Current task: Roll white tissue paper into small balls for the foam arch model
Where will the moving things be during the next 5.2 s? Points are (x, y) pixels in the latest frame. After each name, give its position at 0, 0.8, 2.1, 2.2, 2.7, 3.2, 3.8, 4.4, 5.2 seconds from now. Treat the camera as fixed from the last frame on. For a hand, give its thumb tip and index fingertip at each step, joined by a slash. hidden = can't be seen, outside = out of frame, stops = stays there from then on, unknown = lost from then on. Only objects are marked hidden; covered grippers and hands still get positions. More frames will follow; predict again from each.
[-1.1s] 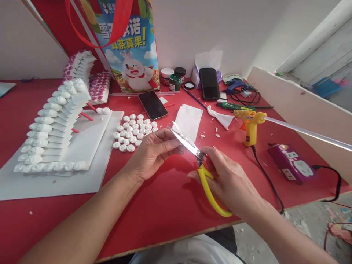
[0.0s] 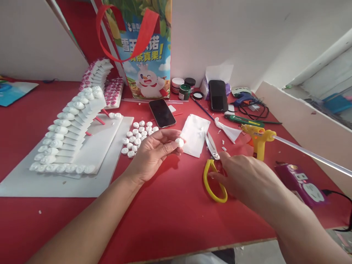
scissors with yellow and red handles: (215, 161) (218, 188) stops
small white tissue ball: (179, 142) (182, 145) (182, 150) (182, 151) (181, 147) (180, 147) (173, 138) (180, 144) (181, 144)
left hand: (180, 142)/(180, 134) (186, 149)/(189, 140) (188, 151)/(192, 144) (189, 151)/(192, 145) (187, 151)/(186, 145) (185, 151)/(184, 143) (176, 141)/(177, 132) (183, 147)/(182, 142) (184, 148)/(184, 141)
right hand: (217, 169)/(224, 167) (186, 143)/(188, 151) (180, 149)/(189, 154) (179, 148)/(191, 154) (183, 142)/(188, 154) (175, 152)/(182, 151) (187, 137)/(188, 141) (183, 143)/(183, 145) (184, 143)/(185, 146)

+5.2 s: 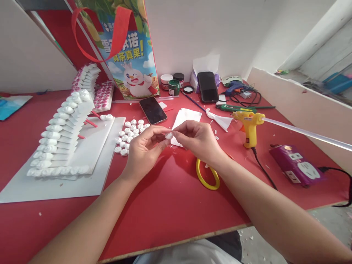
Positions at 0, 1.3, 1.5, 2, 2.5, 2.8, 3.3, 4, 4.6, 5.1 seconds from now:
small white tissue ball: (169, 136) (166, 134) (167, 134) (162, 130) stops
yellow hot glue gun: (250, 123) (250, 123) (250, 121) (288, 108) (194, 141) (194, 140) (193, 141) (191, 142) (190, 142) (232, 127)
left hand: (172, 139)/(172, 132) (170, 137)/(167, 130) (170, 137)/(167, 130) (166, 133)/(162, 125) (165, 132)/(160, 125) (165, 132)/(160, 126) (166, 133)/(160, 125) (167, 133)/(160, 126) (167, 133)/(161, 126) (165, 131)/(160, 124)
right hand: (172, 134)/(173, 137) (230, 145)/(256, 162) (242, 136)/(253, 141) (264, 122)/(260, 116) (186, 148)/(196, 163) (187, 147)/(197, 160) (185, 147)/(199, 165) (185, 148)/(203, 166) (187, 148)/(205, 165) (220, 133)/(228, 144)

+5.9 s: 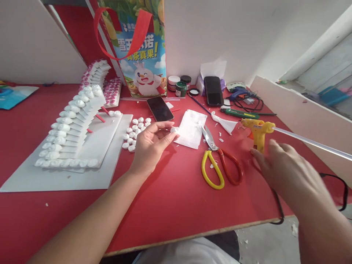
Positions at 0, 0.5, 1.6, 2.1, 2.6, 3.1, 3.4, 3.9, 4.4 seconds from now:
small white tissue ball: (174, 131) (177, 131) (180, 134) stops
left hand: (178, 131)/(174, 124) (180, 132)/(176, 126) (184, 135)/(180, 128) (184, 136)/(179, 129) (183, 135)/(183, 131) (182, 135)/(181, 133) stops
right hand: (257, 150)/(261, 152) (182, 131)/(178, 133) (188, 135)/(182, 137) (187, 136)/(181, 138) (189, 136)/(181, 141) (190, 136)/(182, 140) (190, 137)/(182, 140) (190, 137)/(182, 141) (191, 137)/(182, 138)

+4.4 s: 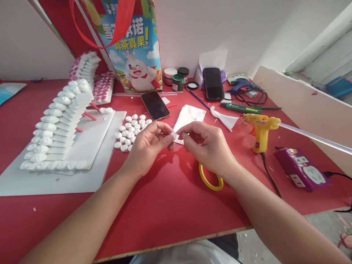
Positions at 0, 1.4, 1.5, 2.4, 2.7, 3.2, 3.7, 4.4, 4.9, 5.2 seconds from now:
left hand: (175, 135)/(173, 134) (174, 139)/(172, 137) (175, 139)/(173, 137) (179, 142)/(178, 141) (179, 143)/(177, 141) (180, 141)/(175, 138) (180, 142)/(175, 140) (178, 140)/(173, 138) (174, 136)/(170, 132) (175, 136)/(170, 131)
right hand: (187, 136)/(177, 137) (182, 125)/(190, 133) (182, 124)/(187, 132) (176, 135)/(185, 137) (175, 137)/(184, 138) (176, 136)/(184, 138) (181, 137)/(182, 140) (183, 138)/(182, 144) (179, 132)/(185, 134) (184, 132)/(184, 128)

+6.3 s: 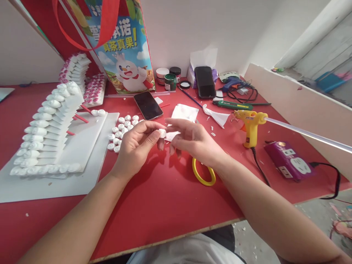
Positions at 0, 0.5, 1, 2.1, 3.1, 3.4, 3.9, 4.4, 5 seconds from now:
small white tissue ball: (162, 133) (135, 117) (136, 155) (130, 155) (141, 148) stops
left hand: (161, 131)/(165, 130) (137, 111)/(135, 111) (141, 154)/(140, 132) (133, 156)/(131, 148) (143, 148)/(146, 147) (145, 137)/(147, 133) (146, 123)/(142, 142) (140, 122)/(137, 140) (148, 126)/(145, 142)
right hand: (171, 144)/(160, 125) (189, 102)/(195, 133) (171, 129)/(168, 128) (163, 134)/(180, 145) (178, 130)/(177, 132) (220, 117)/(208, 113) (183, 130)/(177, 129) (137, 209)/(134, 172) (181, 140)/(181, 144)

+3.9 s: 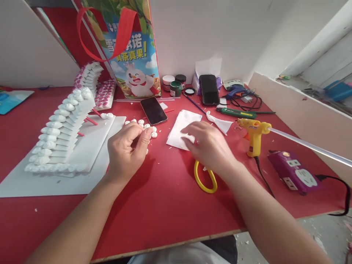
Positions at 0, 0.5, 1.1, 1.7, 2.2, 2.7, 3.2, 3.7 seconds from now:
scissors with yellow and red handles: (205, 175) (205, 175) (205, 175) (205, 175) (205, 175) (205, 175) (209, 151) (241, 162)
white tissue sheet: hidden (181, 128) (181, 128) (195, 112) (168, 118) (140, 121) (151, 172) (127, 190)
left hand: (150, 129)/(146, 146) (145, 128)/(141, 145) (152, 132)/(149, 147) (154, 132)/(157, 130) (157, 134)/(156, 124) (133, 127)/(130, 126) (145, 139)/(135, 155) (141, 147)/(130, 167)
right hand: (186, 137)/(180, 135) (138, 212)/(137, 175) (184, 146)/(183, 150) (204, 114)/(207, 115) (204, 106)/(196, 118) (204, 140)/(208, 139) (215, 164)/(214, 148) (246, 176)/(246, 166)

